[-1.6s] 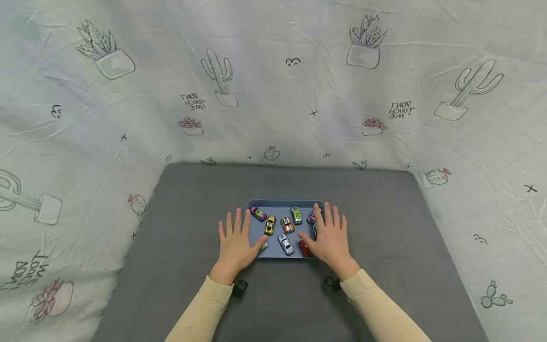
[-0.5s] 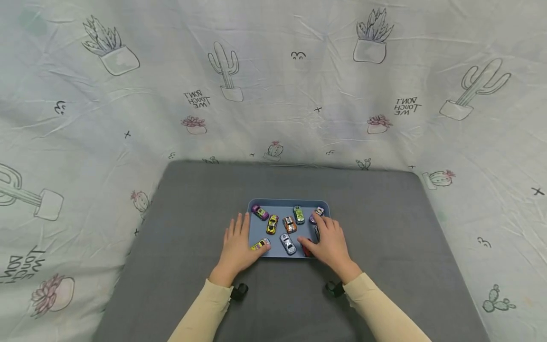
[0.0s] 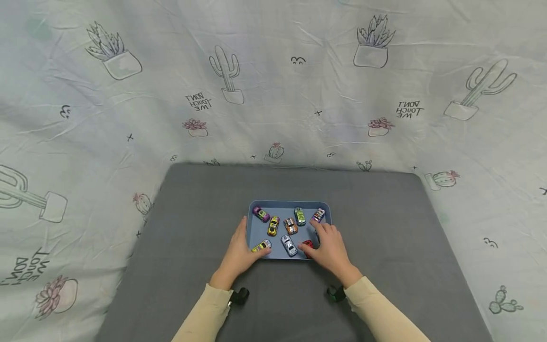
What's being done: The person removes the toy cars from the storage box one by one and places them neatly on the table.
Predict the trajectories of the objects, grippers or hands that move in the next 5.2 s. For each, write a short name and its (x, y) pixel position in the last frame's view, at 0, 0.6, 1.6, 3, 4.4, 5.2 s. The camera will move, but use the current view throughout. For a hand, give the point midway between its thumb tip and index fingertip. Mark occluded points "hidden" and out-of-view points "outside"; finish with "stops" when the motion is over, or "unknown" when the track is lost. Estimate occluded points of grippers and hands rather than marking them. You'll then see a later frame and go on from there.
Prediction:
red toy car: (309, 247) (309, 247) (312, 242) (329, 220) (353, 212) (353, 213)
right hand: (302, 235) (299, 246) (304, 241) (323, 217) (348, 210) (351, 210)

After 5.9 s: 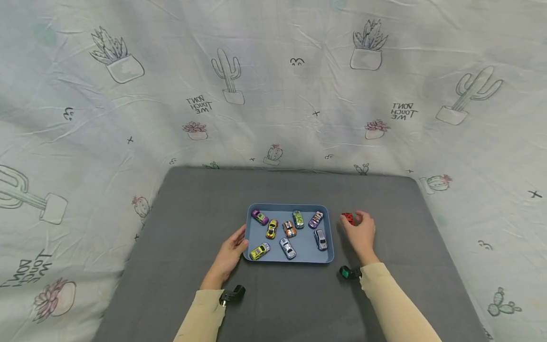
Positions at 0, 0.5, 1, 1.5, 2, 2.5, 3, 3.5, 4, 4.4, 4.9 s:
white and blue toy car: (287, 248) (287, 248) (287, 248) (287, 248) (293, 239) (294, 238) (298, 234) (317, 214) (339, 202) (347, 197) (360, 194)
right hand: (348, 215) (320, 219) (304, 223) (299, 227) (298, 233) (298, 235) (302, 230) (320, 211) (341, 199) (350, 196) (361, 194)

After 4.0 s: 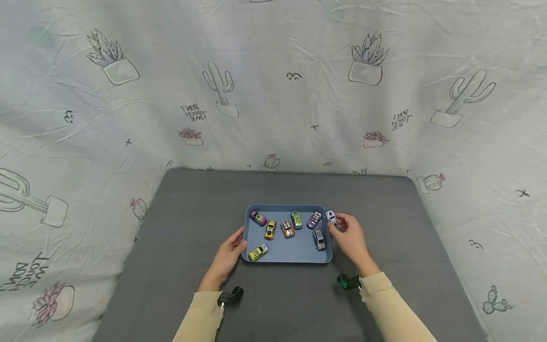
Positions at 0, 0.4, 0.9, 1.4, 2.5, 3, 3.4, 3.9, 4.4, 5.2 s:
white and blue toy car: (333, 219) (342, 216) (356, 215) (357, 217) stops
right hand: (330, 222) (341, 219) (354, 217) (357, 220) (355, 219) (356, 216) (336, 218) (318, 229) (312, 233) (313, 236)

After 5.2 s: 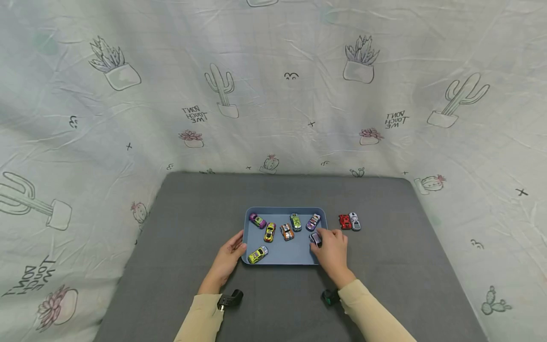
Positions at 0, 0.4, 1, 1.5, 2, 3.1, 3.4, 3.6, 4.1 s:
silver toy car with dark windows: (317, 239) (316, 238) (336, 223) (353, 218) (365, 221) (364, 224) stops
right hand: (312, 239) (313, 238) (332, 223) (351, 218) (365, 218) (367, 221) (370, 220) (368, 218) (336, 217)

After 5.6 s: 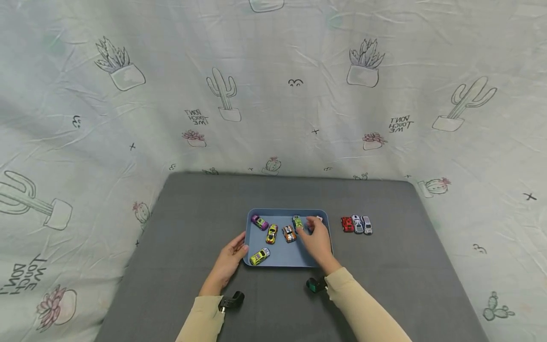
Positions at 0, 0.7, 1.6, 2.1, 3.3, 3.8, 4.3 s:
green toy car: (297, 223) (294, 223) (298, 220) (313, 218) (361, 222) (372, 225) (373, 227)
right hand: (300, 224) (293, 227) (297, 224) (312, 222) (363, 227) (374, 229) (376, 230)

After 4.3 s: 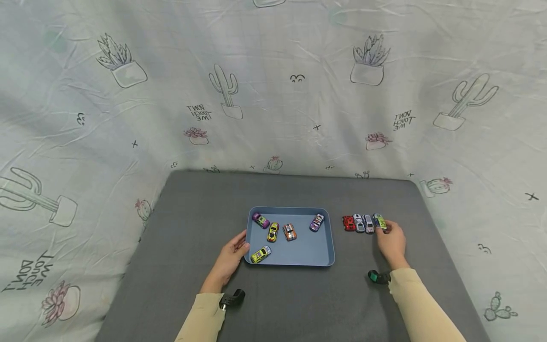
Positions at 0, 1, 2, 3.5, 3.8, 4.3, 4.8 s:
purple and white toy car: (317, 222) (317, 222) (317, 222) (317, 223) (317, 222) (315, 226) (331, 225)
right hand: (383, 226) (381, 225) (362, 213) (313, 222) (312, 223) (311, 225) (326, 224)

